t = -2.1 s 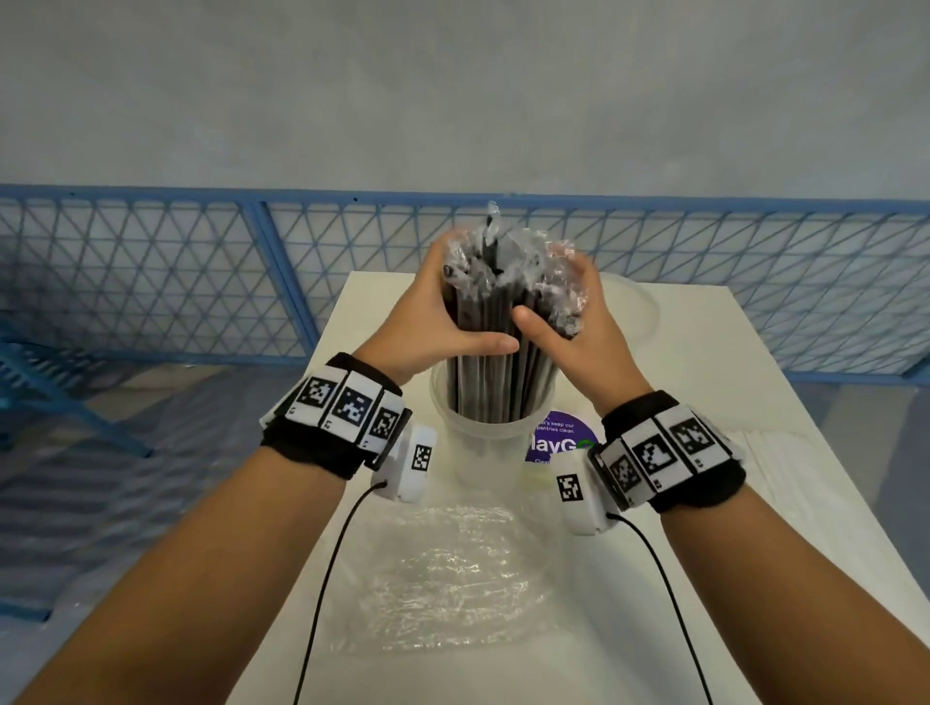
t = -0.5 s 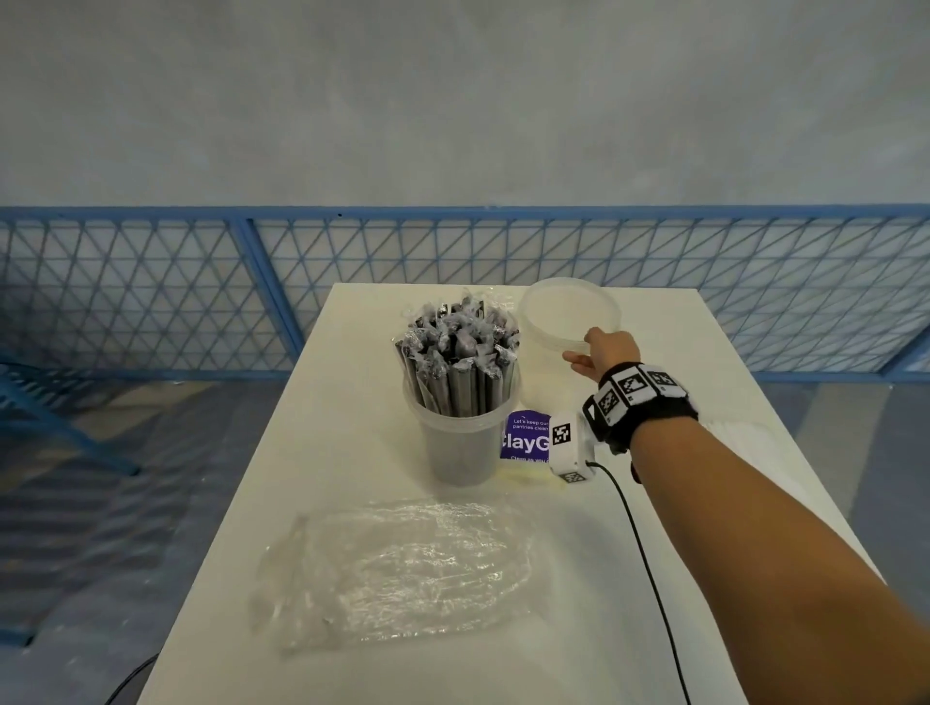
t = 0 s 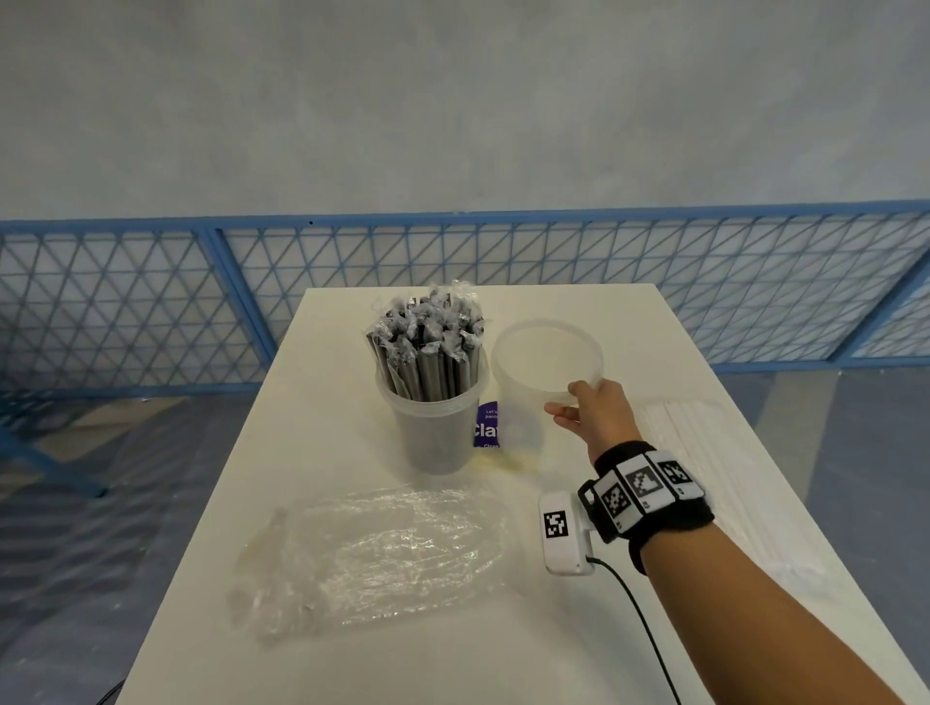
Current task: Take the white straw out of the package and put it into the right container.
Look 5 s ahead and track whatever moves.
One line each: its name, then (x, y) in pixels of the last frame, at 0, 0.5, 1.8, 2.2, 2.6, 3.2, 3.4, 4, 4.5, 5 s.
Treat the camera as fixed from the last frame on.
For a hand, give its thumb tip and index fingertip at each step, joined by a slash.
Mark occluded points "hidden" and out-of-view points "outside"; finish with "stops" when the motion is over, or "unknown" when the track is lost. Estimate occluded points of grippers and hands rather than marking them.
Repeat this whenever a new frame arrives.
clear plastic package of white straws: (734, 487) hidden (734, 443) (647, 468) (476, 494) (436, 472) (422, 454) (427, 461) stops

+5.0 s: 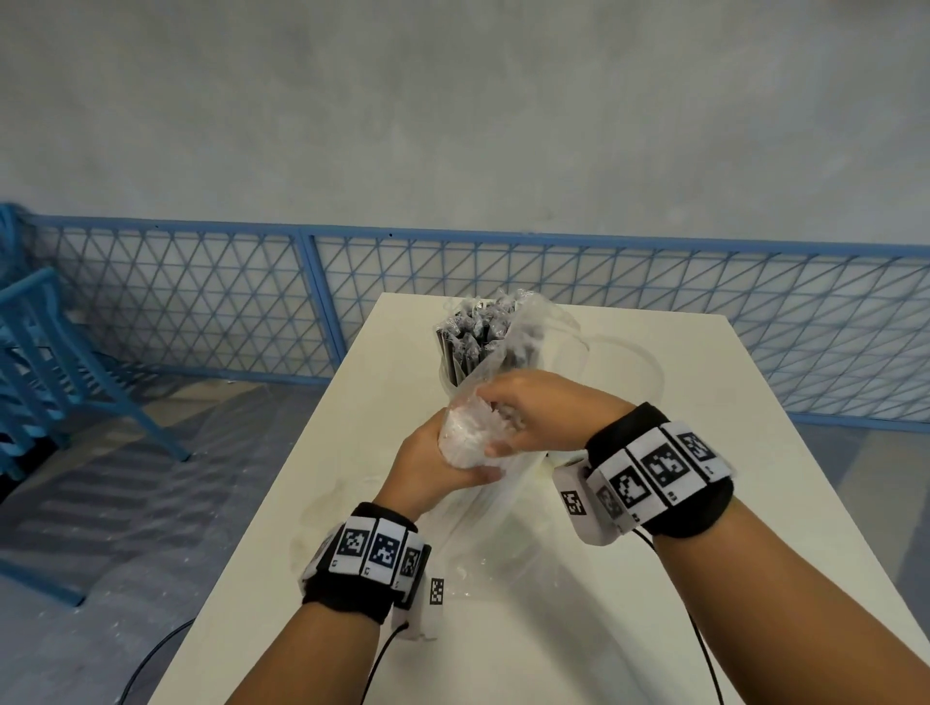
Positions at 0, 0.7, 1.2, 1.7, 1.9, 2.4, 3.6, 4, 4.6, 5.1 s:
clear plastic package of white straws: (482, 454) (478, 457) (481, 453) (477, 451) (479, 449) (477, 457) (490, 456) (496, 455) (512, 448) (513, 446)
bunch of white straws: hidden hidden (491, 380) (488, 393) (501, 369) (502, 370) (675, 303) (720, 317) (633, 337) (646, 375)
left hand: (502, 476)/(480, 418) (487, 472)/(473, 418) (489, 459)/(472, 414) (509, 463)/(481, 408) (511, 459)/(486, 410) (515, 457)/(488, 402) (499, 443)/(478, 405) (499, 442)/(481, 405) (512, 439)/(495, 400) (500, 411)/(497, 384)
right hand: (482, 448)/(473, 412) (457, 424)/(448, 401) (492, 354)/(483, 329) (474, 364)/(477, 347) (508, 315)/(505, 309) (467, 358)/(485, 346) (615, 296)/(631, 285) (675, 302)/(673, 302) (601, 334)/(618, 324) (563, 361)/(579, 346)

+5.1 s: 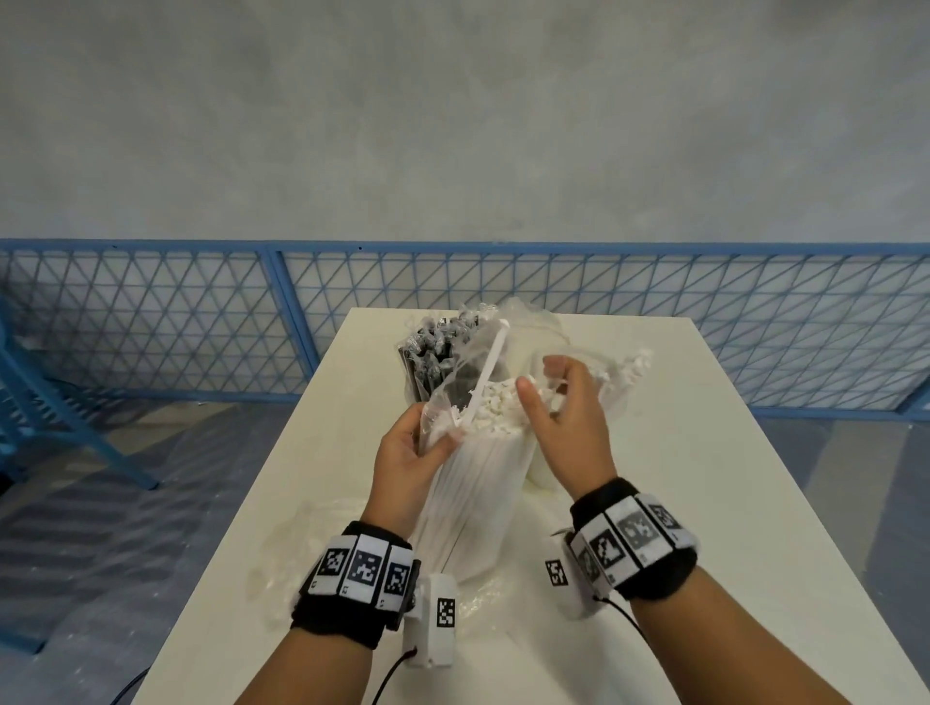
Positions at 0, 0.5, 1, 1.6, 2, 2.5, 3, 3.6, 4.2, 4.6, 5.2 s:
clear plastic package of white straws: (477, 465) (457, 456) (445, 459) (445, 465) (441, 470) (440, 471) (439, 472) (444, 469) (447, 474) stops
bunch of white straws: hidden hidden hidden hidden hidden (467, 416) (468, 418) (486, 425) (498, 411) (548, 369) (596, 369)
left hand: (463, 430)/(459, 402) (475, 461)/(440, 401) (462, 448)/(428, 399) (458, 442)/(423, 391) (452, 457)/(427, 402) (453, 464)/(429, 402) (462, 472)/(427, 404) (464, 470)/(432, 405) (467, 471)/(436, 402) (465, 467)/(435, 409) (470, 461)/(439, 400)
right hand: (523, 376)/(539, 359) (511, 386)/(521, 354) (487, 411)/(497, 428) (494, 434)/(475, 398) (475, 473)/(466, 417) (448, 446)/(471, 389) (448, 447)/(460, 402) (469, 393)/(477, 379) (466, 400)/(480, 376) (548, 312)/(562, 308) (575, 340)/(584, 335)

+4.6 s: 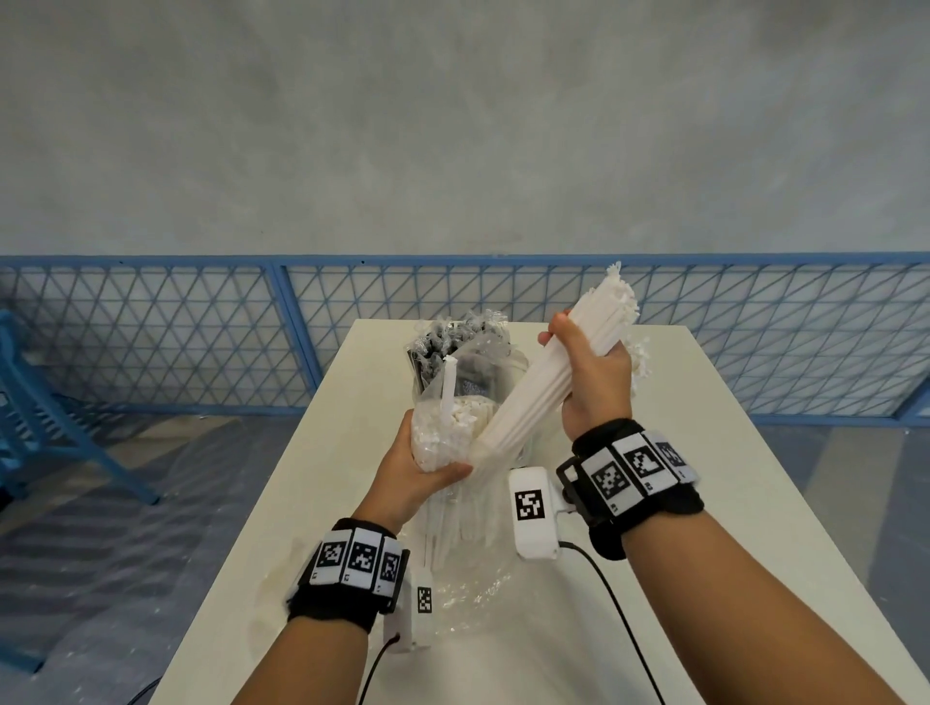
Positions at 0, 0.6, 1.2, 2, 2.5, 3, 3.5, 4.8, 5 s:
bunch of white straws: (552, 371) (597, 371) (656, 318) (597, 382) (562, 390) (562, 390) (562, 390) hidden hidden
bunch of white straws: hidden hidden hidden hidden hidden hidden (462, 428) (538, 398) (531, 401)
right hand: (551, 318)/(564, 313) (576, 344)/(585, 340) (615, 308)/(631, 301) (581, 372)/(605, 347) (559, 330)/(567, 311) (466, 445)/(474, 395) (436, 450)/(464, 401) (554, 336)/(554, 329) (532, 356)/(537, 343)

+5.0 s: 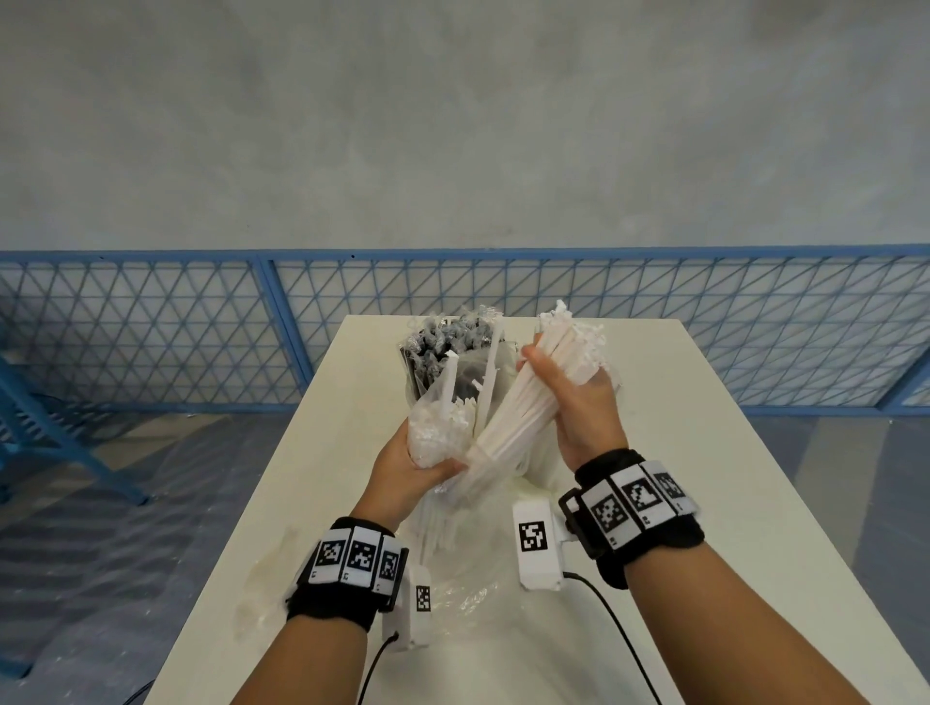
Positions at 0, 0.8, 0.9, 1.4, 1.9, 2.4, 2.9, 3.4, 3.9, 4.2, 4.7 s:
clear plastic package of white straws: (452, 477) (451, 478) (453, 479) (454, 477) (463, 467) (471, 474) (470, 470) (461, 473) (459, 480) stops
bunch of white straws: (529, 400) (535, 379) (523, 397) (564, 364) (655, 306) (590, 342) (580, 370) (565, 366) hidden hidden hidden
bunch of white straws: hidden hidden hidden hidden hidden hidden hidden hidden (484, 427) (486, 432) (503, 434)
left hand: (468, 466)/(444, 414) (471, 466)/(444, 416) (473, 461)/(448, 413) (473, 462)/(443, 406) (460, 438)/(440, 408) (469, 445)/(449, 412) (470, 446)/(446, 411) (472, 448)/(446, 412) (474, 460)/(456, 420) (473, 468)/(455, 415) (470, 472)/(461, 440)
right hand: (529, 354)/(534, 340) (515, 354)/(526, 340) (492, 388)/(505, 364) (554, 319)/(559, 316) (657, 254)/(674, 243) (554, 332)/(574, 318) (561, 351)/(559, 344) (485, 411)/(490, 384) (453, 455)/(476, 391) (447, 456)/(470, 409) (480, 418)/(486, 404)

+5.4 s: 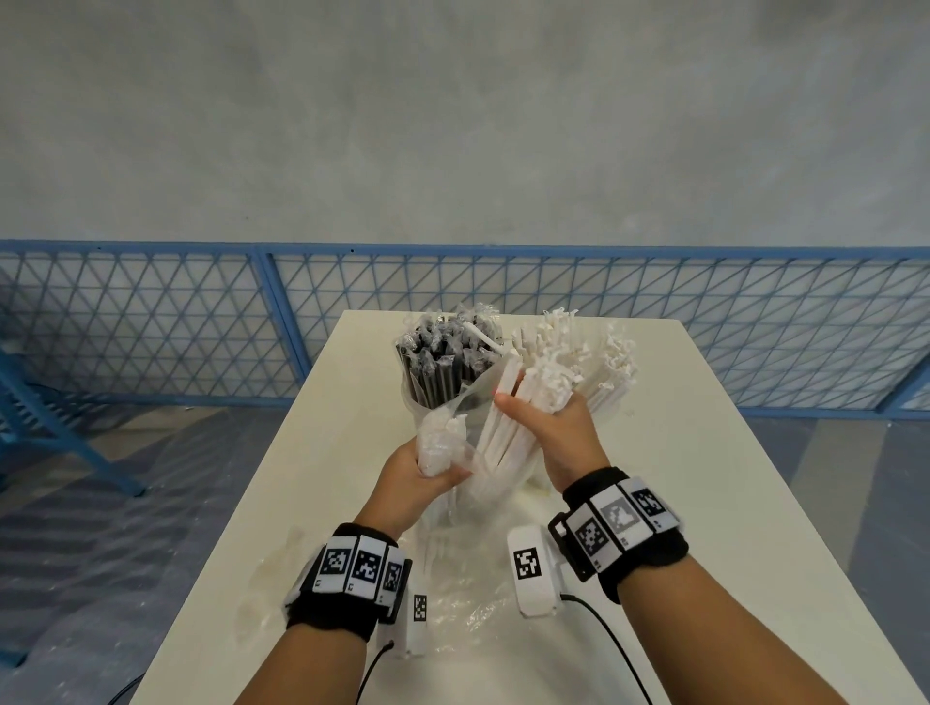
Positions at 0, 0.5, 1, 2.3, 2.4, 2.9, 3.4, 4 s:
clear plastic package of white straws: (462, 480) (456, 481) (455, 476) (460, 471) (460, 472) (457, 475) (449, 477) (441, 506)
bunch of white straws: (517, 422) (547, 410) (627, 374) (573, 370) (572, 371) (565, 372) hidden hidden
left hand: (467, 465)/(461, 447) (463, 464)/(456, 445) (457, 448)/(446, 428) (458, 449)/(448, 427) (457, 448)/(447, 428) (453, 451)/(442, 432) (462, 461)/(455, 427) (483, 526)/(480, 469)
right hand: (500, 396)/(512, 371) (571, 343)/(579, 339) (684, 311)/(690, 314) (561, 343)/(564, 318) (561, 349)/(557, 331) (548, 355)/(562, 326) (455, 461)/(453, 419) (430, 483)/(435, 459)

